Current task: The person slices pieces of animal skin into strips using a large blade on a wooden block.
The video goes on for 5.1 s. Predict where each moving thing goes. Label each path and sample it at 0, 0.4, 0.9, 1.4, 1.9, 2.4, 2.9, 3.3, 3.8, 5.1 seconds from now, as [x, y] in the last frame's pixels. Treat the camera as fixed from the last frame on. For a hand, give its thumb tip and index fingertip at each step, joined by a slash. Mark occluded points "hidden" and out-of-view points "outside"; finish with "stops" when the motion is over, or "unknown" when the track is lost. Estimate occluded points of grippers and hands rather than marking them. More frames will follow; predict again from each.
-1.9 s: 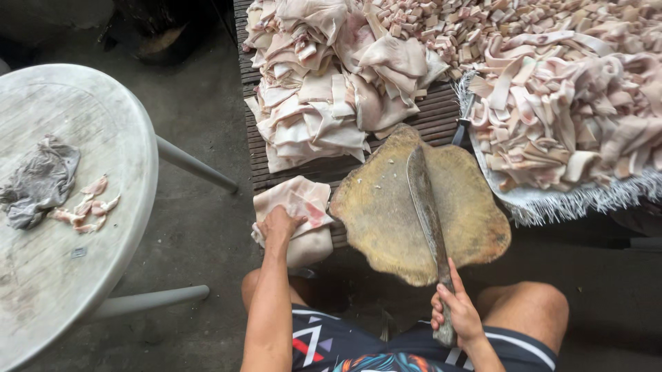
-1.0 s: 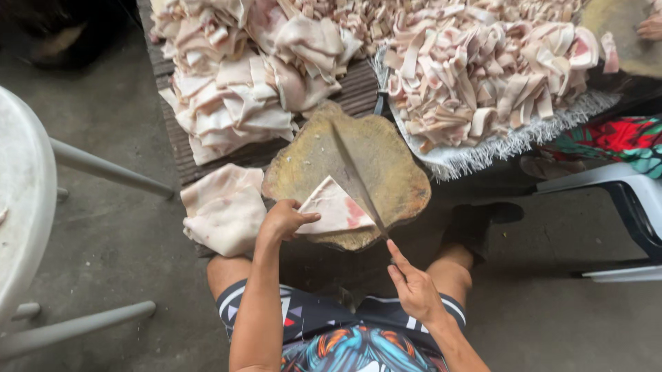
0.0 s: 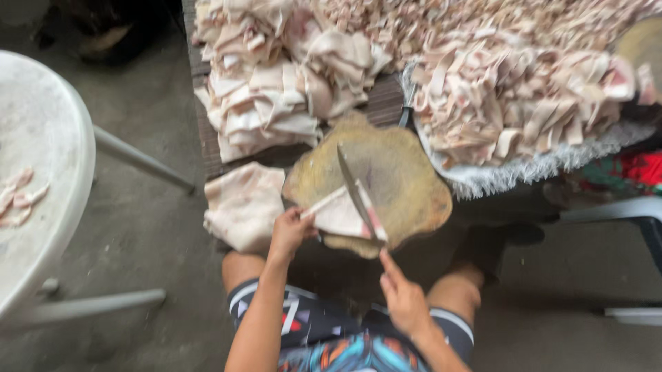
large machete blade: [361, 209] [349, 185] [387, 140] [360, 204] [325, 201] [330, 202] [323, 188] [331, 201] [355, 187] [369, 184]
small triangular piece of skin: [342, 215] [337, 204] [334, 198] [325, 214] [323, 206] [327, 204] [327, 196] [336, 198] [371, 186] [371, 186]
left hand: [309, 206]/[309, 202] [308, 203]/[308, 200] [303, 205]/[301, 199] [302, 202]/[301, 198] [303, 203]/[302, 200] [307, 204]/[306, 200] [293, 206]/[291, 196] [319, 199]/[307, 193] [321, 206]/[316, 194] [341, 189]/[331, 189]
right hand: [381, 266]/[382, 237] [380, 262]/[381, 235] [396, 280]/[405, 251] [387, 267]/[389, 239] [356, 270]/[355, 239] [359, 272]/[358, 241] [356, 275]/[358, 249] [362, 272]/[363, 243] [375, 263]/[380, 234] [392, 266]/[396, 237]

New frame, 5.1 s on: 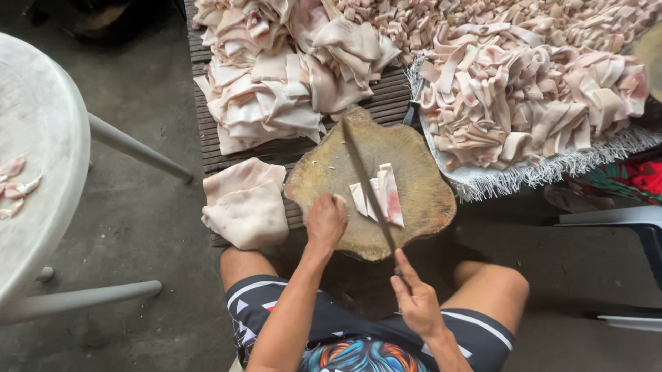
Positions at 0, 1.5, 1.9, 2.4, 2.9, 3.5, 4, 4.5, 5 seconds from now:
large machete blade: [371, 196] [506, 175] [386, 189] [361, 202] [406, 202] [382, 193] [400, 183] [373, 193] [369, 187]
red-blotched sheet of skin: [245, 210] [245, 210] [245, 210] [253, 207] [306, 210] [350, 216] [333, 206] [351, 215] [346, 204]
left hand: [343, 201]/[332, 200] [458, 114]/[436, 91] [297, 186]/[287, 179] [270, 218]/[261, 205] [268, 200]/[279, 179] [323, 201]/[322, 194] [352, 249]/[363, 247] [330, 196]/[324, 193] [324, 194]/[321, 190]
right hand: [394, 282]/[399, 252] [458, 266]/[487, 246] [409, 264]/[415, 234] [389, 264]/[391, 236] [417, 265]/[424, 239] [403, 272]/[409, 242] [412, 265]/[420, 235] [396, 269]/[400, 239] [389, 264]/[392, 234]

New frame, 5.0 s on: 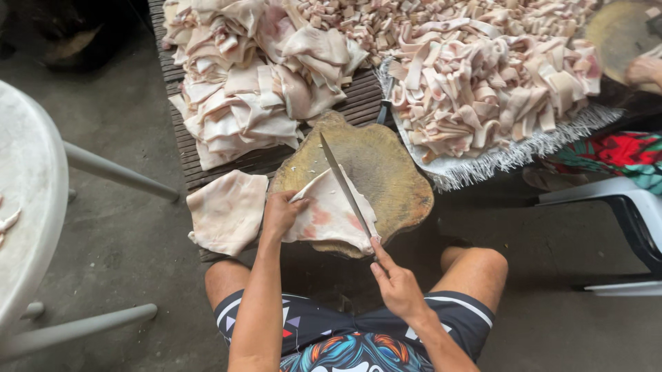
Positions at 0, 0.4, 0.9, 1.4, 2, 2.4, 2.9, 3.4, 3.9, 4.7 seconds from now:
large machete blade: [349, 194] [382, 182] [370, 181] [352, 193] [337, 193] [337, 199] [368, 164] [357, 178] [337, 204] [347, 221]
red-blotched sheet of skin: [329, 212] [329, 214] [320, 214] [321, 204] [325, 209] [324, 206] [318, 204] [336, 214] [324, 215] [293, 197]
left hand: [306, 204]/[304, 201] [303, 203]/[302, 199] [293, 201]/[292, 194] [300, 198]/[298, 190] [299, 203]/[296, 195] [300, 202]/[297, 195] [296, 202]/[293, 198] [318, 206]/[316, 196] [304, 209]/[300, 209] [279, 191]/[280, 182]
right hand: [373, 268]/[374, 238] [391, 276]/[385, 261] [389, 263]/[393, 234] [380, 270]/[381, 242] [365, 269]/[365, 239] [367, 272]/[364, 251] [387, 270]/[394, 241] [387, 276]/[390, 242] [361, 279]/[362, 251] [379, 296]/[382, 265]

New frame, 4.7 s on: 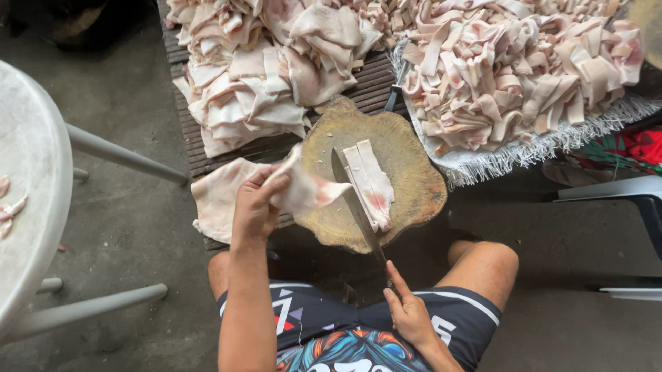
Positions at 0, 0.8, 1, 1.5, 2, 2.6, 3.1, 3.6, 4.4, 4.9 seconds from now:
large machete blade: [358, 212] [340, 193] [339, 188] [345, 202] [345, 171] [436, 142] [355, 160] [342, 201] [358, 192] [362, 172]
red-blotched sheet of skin: [303, 186] [344, 211] [337, 210] [343, 215] [346, 196] [343, 196] [339, 204] [359, 186] [373, 176] [375, 170]
left hand: [288, 180]/[289, 169] [337, 227]/[318, 216] [325, 221]/[310, 211] [326, 220]/[322, 226] [330, 216]/[329, 211] [324, 218]/[323, 215] [325, 225]/[323, 224] [339, 225]/[334, 221] [331, 201]/[327, 187] [320, 221]/[322, 216]
right hand: [386, 291]/[392, 260] [379, 265]/[377, 237] [378, 267]/[377, 236] [370, 269]/[371, 242] [379, 267]/[382, 238] [395, 287]/[409, 265] [389, 274]/[393, 241] [373, 282]/[375, 253] [377, 264]/[385, 232] [383, 262]/[391, 229]

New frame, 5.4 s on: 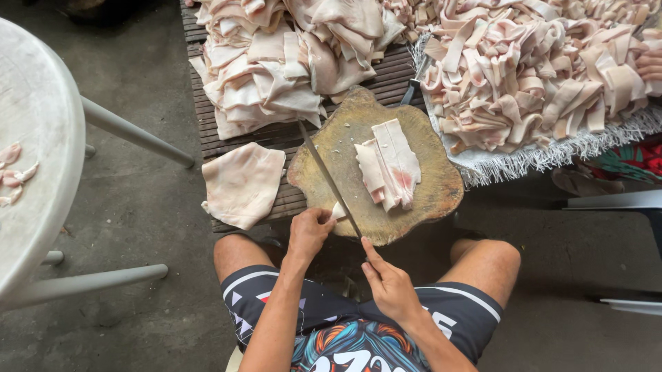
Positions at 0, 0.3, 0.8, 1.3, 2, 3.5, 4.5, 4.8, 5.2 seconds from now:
large machete blade: [333, 188] [339, 173] [348, 152] [362, 176] [465, 175] [436, 127] [421, 176] [426, 179] [357, 181]
red-blotched sheet of skin: [388, 164] [388, 164] [388, 164] [388, 164] [396, 150] hidden hidden hidden hidden
pale squarish sheet of skin: [243, 184] [243, 184] [243, 184] [243, 184] [243, 184] [258, 139] [366, 168] [363, 178] [359, 184]
left hand: [334, 219]/[329, 212] [332, 219]/[328, 213] [331, 220]/[329, 216] [339, 210]/[332, 206] [413, 184]/[379, 150] [277, 187]/[250, 163] [316, 159]/[319, 156] [309, 181]/[305, 174] [305, 189]/[305, 176]
right hand: [366, 269]/[366, 238] [371, 280]/[376, 253] [379, 278]/[385, 249] [385, 272]/[391, 241] [443, 253]/[462, 231] [443, 196]/[448, 173] [428, 239]/[435, 217] [419, 256]/[432, 231] [370, 256]/[375, 227]

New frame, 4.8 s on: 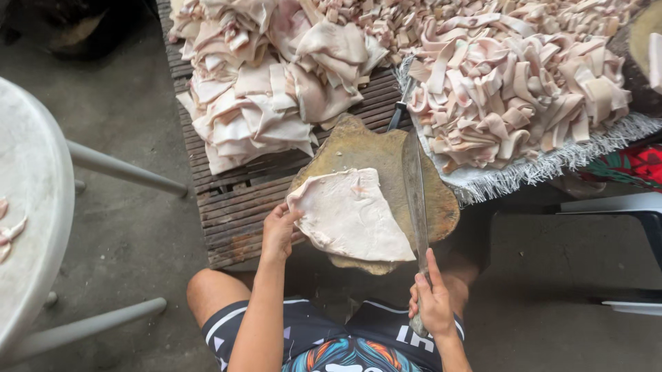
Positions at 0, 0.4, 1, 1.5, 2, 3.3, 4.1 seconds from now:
large machete blade: [417, 202] [348, 211] [353, 205] [354, 180] [388, 189] [369, 223] [370, 225]
pale squarish sheet of skin: [352, 215] [349, 221] [357, 213] [340, 211] [308, 223] [341, 234] [331, 238]
left hand: [301, 213]/[297, 205] [297, 221]/[297, 207] [302, 212]/[301, 199] [282, 206]/[284, 198] [300, 203]/[309, 199] [318, 222]/[318, 220] [321, 220]/[325, 215]
right hand: [417, 280]/[427, 252] [368, 287]/[370, 257] [372, 282]/[374, 252] [380, 295]/[384, 266] [410, 260]/[411, 232] [393, 293]/[395, 264] [398, 294]/[401, 265]

